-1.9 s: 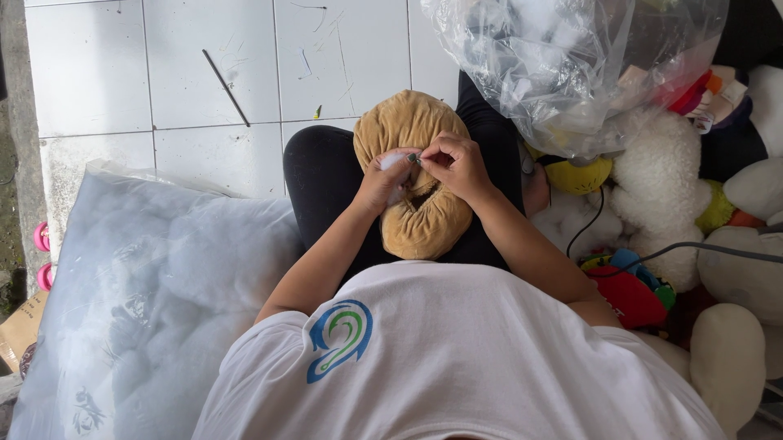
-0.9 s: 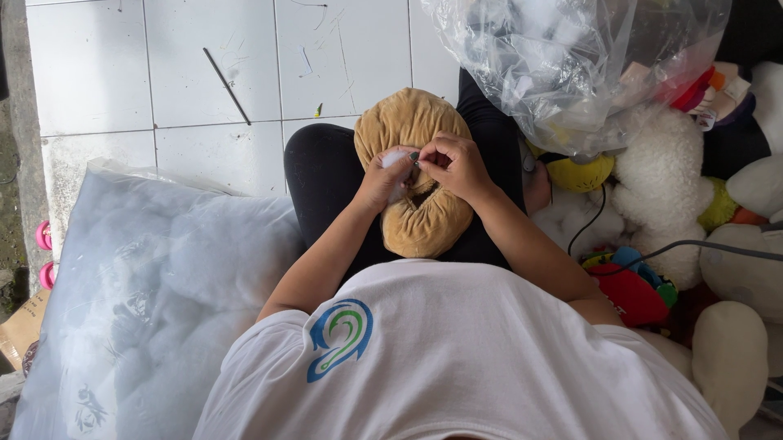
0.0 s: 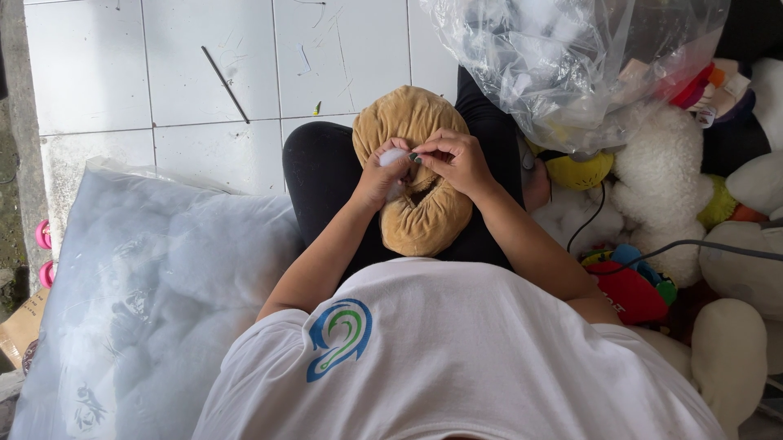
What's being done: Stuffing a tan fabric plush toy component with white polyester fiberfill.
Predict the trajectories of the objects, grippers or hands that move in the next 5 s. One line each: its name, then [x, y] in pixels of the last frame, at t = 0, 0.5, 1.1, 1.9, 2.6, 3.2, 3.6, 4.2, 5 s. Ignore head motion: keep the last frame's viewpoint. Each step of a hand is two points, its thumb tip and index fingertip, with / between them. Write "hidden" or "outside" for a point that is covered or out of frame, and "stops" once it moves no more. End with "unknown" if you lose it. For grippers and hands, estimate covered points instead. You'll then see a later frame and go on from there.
tan fabric plush toy component: [414, 171] [414, 171] [414, 171] [414, 171] [414, 171] [414, 171] [414, 171] [413, 176] [415, 221]
wad of white fiberfill: [391, 158] [393, 160] [393, 159] [395, 160] [393, 158] [391, 158] [390, 160] [411, 246] [410, 298]
left hand: [418, 156]/[411, 150] [421, 155]/[418, 153] [420, 155]/[420, 147] [418, 157]/[420, 145] [419, 157]/[422, 149] [420, 155]/[420, 150] [418, 159]/[419, 153] [429, 260]/[416, 232] [427, 305]/[418, 290]
right hand: [419, 154]/[415, 148] [424, 147]/[425, 146] [424, 148]/[425, 149] [424, 147]/[424, 148] [423, 147]/[423, 145] [419, 154]/[420, 152] [418, 158]/[417, 157] [421, 200]/[427, 205] [427, 223]/[446, 223]

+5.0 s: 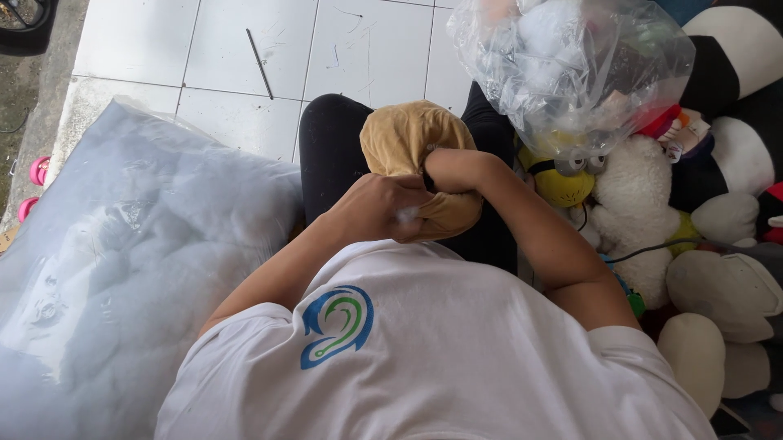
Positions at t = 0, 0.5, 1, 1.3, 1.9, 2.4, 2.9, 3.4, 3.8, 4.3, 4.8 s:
tan fabric plush toy component: [420, 166] [419, 172] [428, 148] [426, 148] [419, 140] stops
wad of white fiberfill: [407, 218] [373, 141] [407, 96] [410, 96] [415, 106] [404, 107] [407, 108] [404, 108] [404, 107] [398, 121] [397, 107]
small tuft of white fiberfill: hidden hidden hidden hidden hidden hidden hidden hidden [423, 103] [454, 81] [436, 88]
left hand: [423, 224]/[415, 213] [406, 147]/[399, 157] [408, 59]/[431, 86] [421, 92]/[421, 98] [403, 86]/[422, 99] [418, 97]/[411, 94] [416, 96]/[416, 97] [412, 98]/[409, 92] [416, 104]/[414, 99] [406, 101]/[401, 102] [412, 94]/[419, 93]
right hand: [427, 183]/[444, 186] [428, 186]/[416, 172] [430, 158]/[431, 149] [423, 165]/[415, 149] [409, 101]/[408, 79] [421, 101]/[421, 90] [423, 100]/[420, 98] [429, 93]/[431, 86] [426, 102]/[423, 97] [443, 86]/[445, 85] [429, 91]/[441, 82]

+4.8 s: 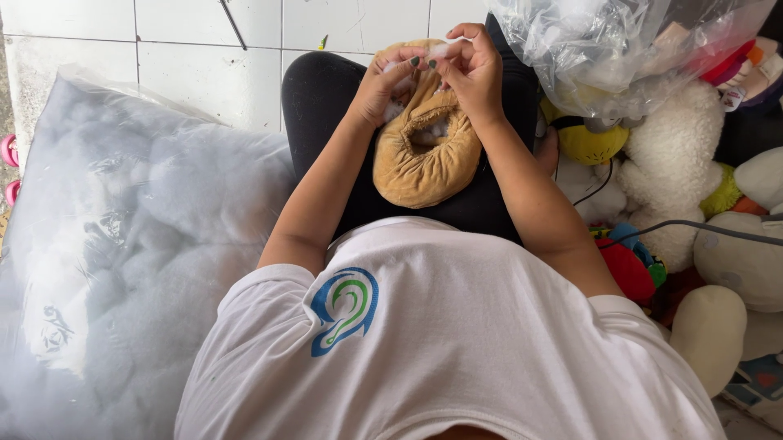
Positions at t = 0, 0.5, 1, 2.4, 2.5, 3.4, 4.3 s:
wad of white fiberfill: [396, 79] [393, 77] [394, 78] [389, 111] stops
small tuft of white fiberfill: [445, 50] [419, 50] [424, 54] [423, 101] [421, 104] [419, 107] [421, 110]
left hand: [415, 62]/[423, 58] [418, 52]/[418, 60] [416, 54]/[428, 54] [415, 105]/[417, 97] [417, 111]/[417, 97] [414, 105]/[412, 93] [417, 113]/[419, 113]
right hand: [437, 55]/[452, 42] [427, 74]/[427, 42] [428, 65]/[428, 65] [428, 101]/[429, 89] [427, 101]/[428, 89] [420, 109]/[425, 108] [419, 111]/[425, 110]

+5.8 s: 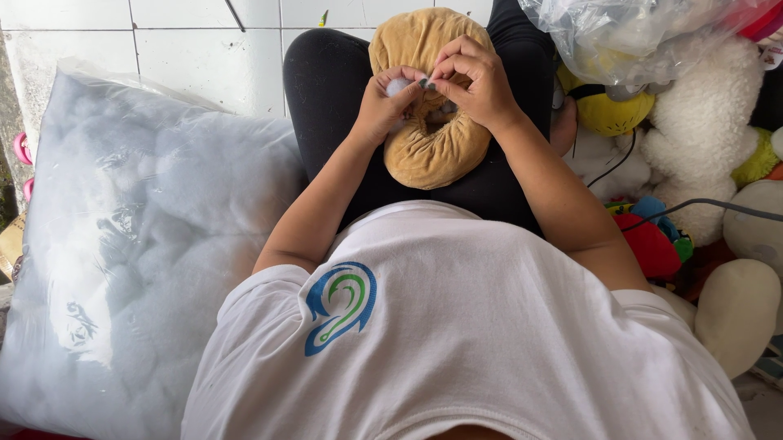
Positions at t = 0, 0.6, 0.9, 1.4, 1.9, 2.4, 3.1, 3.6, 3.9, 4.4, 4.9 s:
wad of white fiberfill: [398, 88] [401, 90] [397, 88] [397, 91] [395, 90] [395, 88] [394, 89] [410, 97] [414, 100] [402, 101] [414, 115]
small tuft of white fiberfill: [427, 82] [429, 79] [436, 66] [430, 80] [435, 73] [429, 81] [434, 74] [437, 104] hidden hidden hidden
left hand: [425, 82]/[425, 85] [428, 86]/[431, 77] [423, 80]/[426, 78] [421, 84]/[432, 78] [421, 81]/[432, 79] [423, 80]/[427, 81] [421, 77]/[428, 85] [434, 97]/[430, 82] [424, 114]/[418, 87] [413, 103]/[411, 91] [420, 119]/[422, 111]
right hand: [426, 80]/[432, 80] [431, 77]/[436, 78] [437, 68]/[442, 70] [429, 78]/[436, 78] [431, 72]/[436, 73] [428, 79]/[433, 80] [431, 73]/[442, 75] [437, 101]/[444, 101] [441, 107]/[452, 105] [488, 78]/[470, 31] [486, 46]/outside

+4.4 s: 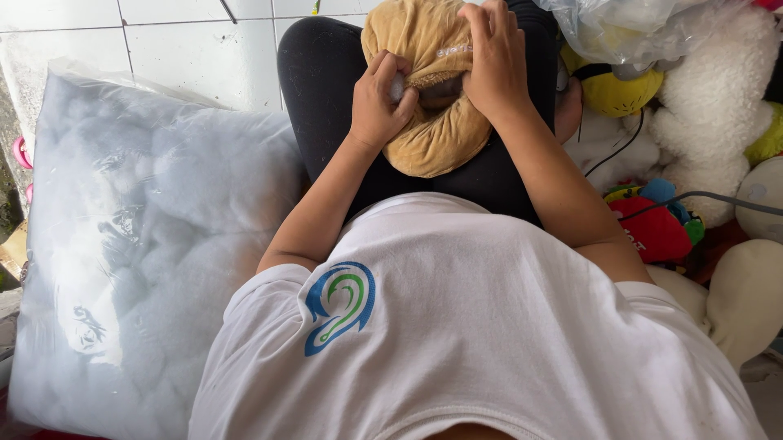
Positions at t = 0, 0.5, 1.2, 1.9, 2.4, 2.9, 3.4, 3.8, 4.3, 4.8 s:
wad of white fiberfill: [398, 88] [410, 102] [442, 31] [419, 60] [419, 60] [423, 56] [409, 56] [388, 69] [394, 76] [403, 74]
small tuft of white fiberfill: hidden hidden hidden hidden hidden hidden [462, 36] [476, 26] [509, 12] [448, 50]
left hand: [409, 90]/[406, 78] [417, 106]/[418, 98] outside [426, 64]/[419, 49] [428, 66]/[423, 57] [428, 62]/[419, 50] [417, 62]/[407, 49] [386, 52]/[396, 55] [419, 62]/[429, 64] [429, 69]/[439, 52]
right hand: [486, 61]/[466, 12] [483, 27]/outside [470, 2]/outside [446, 41]/[449, 29] [441, 48]/[441, 47] [461, 29]/[463, 19] [450, 38]/[450, 36] [467, 26]/[480, 1] [486, 13]/[498, 0] [451, 48]/[437, 23]

